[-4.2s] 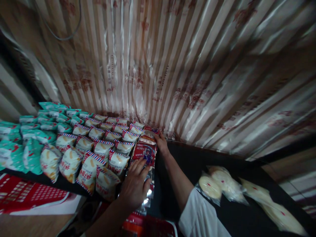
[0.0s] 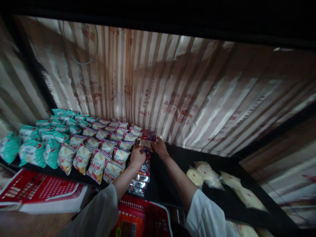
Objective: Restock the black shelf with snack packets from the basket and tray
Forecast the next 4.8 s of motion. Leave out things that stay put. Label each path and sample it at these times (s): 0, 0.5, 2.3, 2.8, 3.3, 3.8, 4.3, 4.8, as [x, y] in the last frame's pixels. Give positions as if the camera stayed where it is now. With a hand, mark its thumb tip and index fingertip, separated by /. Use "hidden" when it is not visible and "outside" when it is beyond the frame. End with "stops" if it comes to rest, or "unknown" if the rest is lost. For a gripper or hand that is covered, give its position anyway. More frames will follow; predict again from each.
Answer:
red and silver snack packet: hidden hidden outside outside outside [143, 225] [158, 191] [146, 151]
left hand: [142, 152]/[146, 147] [141, 149]/[145, 144] outside unknown
right hand: [153, 142]/[154, 137] [152, 140]/[151, 139] outside outside outside outside/[150, 232] [165, 203]/[162, 198] [153, 150]/[151, 148]

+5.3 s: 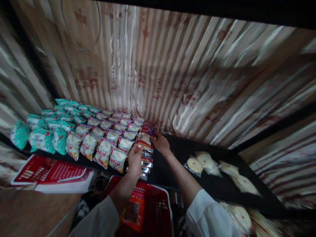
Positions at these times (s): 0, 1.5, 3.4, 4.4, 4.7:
red and silver snack packet: hidden hidden outside [156, 197] [157, 172]
left hand: [144, 146]/[141, 144] [147, 156]/[145, 148] outside [147, 203]/[146, 207] [149, 185]/[144, 170]
right hand: [152, 137]/[154, 135] [143, 131]/[142, 129] outside [164, 217]/[162, 195] [162, 179]/[164, 167]

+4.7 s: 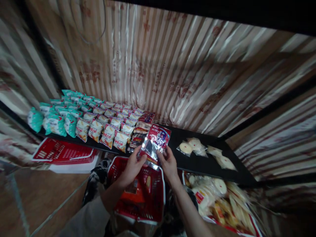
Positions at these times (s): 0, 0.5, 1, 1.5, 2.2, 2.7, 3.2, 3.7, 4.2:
red and silver snack packet: [154, 146] [146, 129] [143, 126] [144, 122] stops
red and silver snack packet: hidden hidden hidden hidden hidden hidden [133, 206] [138, 179] [145, 162]
left hand: [148, 154]/[144, 146] [142, 144]/[140, 139] [139, 145]/[139, 139] [139, 146]/[140, 140] [129, 175]/[131, 176] unknown
right hand: [157, 150]/[160, 144] [149, 129]/[153, 123] [145, 129]/[148, 124] [137, 129]/[140, 124] [145, 159]/[141, 160] unknown

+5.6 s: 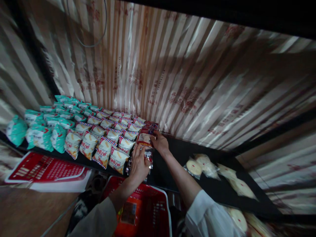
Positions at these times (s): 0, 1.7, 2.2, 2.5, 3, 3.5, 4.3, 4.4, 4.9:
red and silver snack packet: [128, 213] [128, 213] [128, 213] [128, 213] [128, 213] [125, 212] [146, 204] [147, 205] [150, 202]
right hand: [152, 136]/[153, 132] outside unknown

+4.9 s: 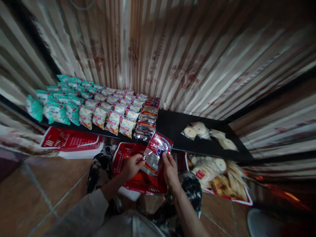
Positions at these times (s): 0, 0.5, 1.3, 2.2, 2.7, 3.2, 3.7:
red and silver snack packet: [156, 154] [161, 136] [151, 110] [152, 104] [153, 102] stops
left hand: [145, 162]/[145, 162] [150, 142]/[151, 139] [147, 127]/[149, 118] [151, 125]/[151, 118] [152, 124]/[151, 116] [154, 127]/[151, 115] [153, 128]/[152, 115]
right hand: [163, 153]/[161, 150] [167, 132]/[168, 128] [156, 106]/[158, 102] [151, 107]/[153, 102] [145, 107]/[147, 105] [144, 107]/[147, 105] [145, 104]/[147, 103]

